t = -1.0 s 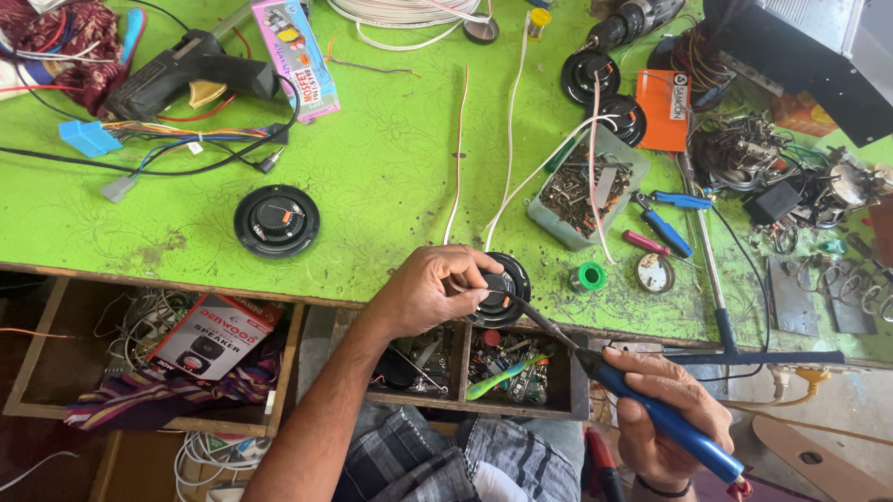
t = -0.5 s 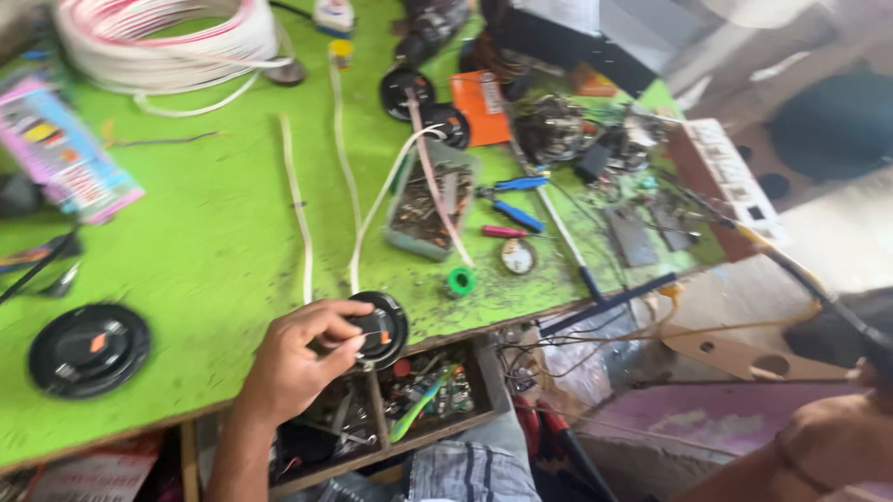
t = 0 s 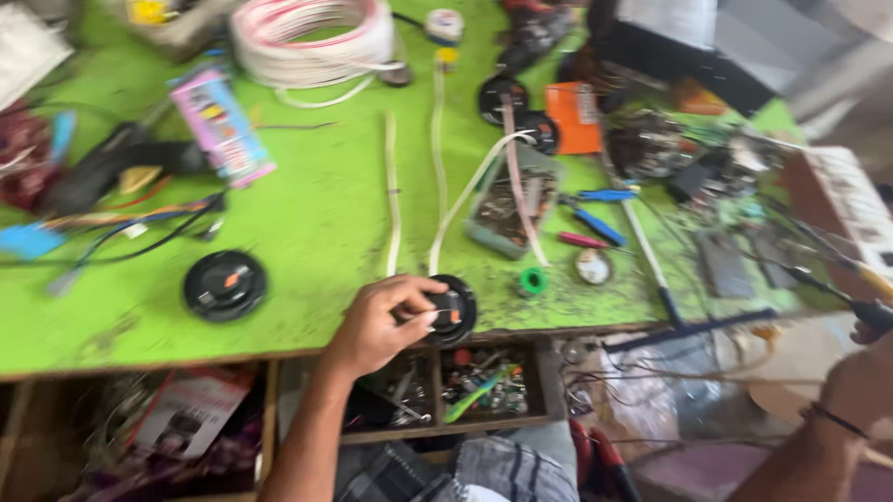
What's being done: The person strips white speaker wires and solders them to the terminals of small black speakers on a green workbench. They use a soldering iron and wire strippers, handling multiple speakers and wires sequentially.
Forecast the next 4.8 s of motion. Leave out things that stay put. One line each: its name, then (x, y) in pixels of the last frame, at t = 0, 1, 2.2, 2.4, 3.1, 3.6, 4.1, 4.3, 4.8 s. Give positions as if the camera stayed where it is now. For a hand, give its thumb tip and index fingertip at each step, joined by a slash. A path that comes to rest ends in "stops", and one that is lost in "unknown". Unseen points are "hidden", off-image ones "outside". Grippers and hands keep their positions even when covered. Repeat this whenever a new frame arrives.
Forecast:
blue-handled soldering iron: (854, 303) (881, 303) stops
small round black speaker: (445, 308) (448, 313) (447, 312) (449, 311) (450, 307) (452, 309) (453, 309) (434, 290) (430, 298)
short white speaker wire: (393, 202) (397, 196) (397, 213) (416, 211) (434, 206) (441, 205) (443, 200) (415, 191) (411, 205)
left hand: (431, 318)/(425, 314) (433, 318)/(427, 310) (439, 321)/(403, 277) (443, 321)/(425, 286) (451, 320)/(440, 281) (448, 323)/(445, 274) (448, 327)/(448, 276) (432, 302)/(432, 255) (425, 312)/(436, 289)
right hand: outside/(864, 311) (818, 329)/(828, 328) (452, 335)/(460, 322) (455, 333)/(460, 325) (458, 336)/(466, 319) (454, 339)/(469, 313) (450, 347)/(461, 326) (598, 365)/(611, 343) outside

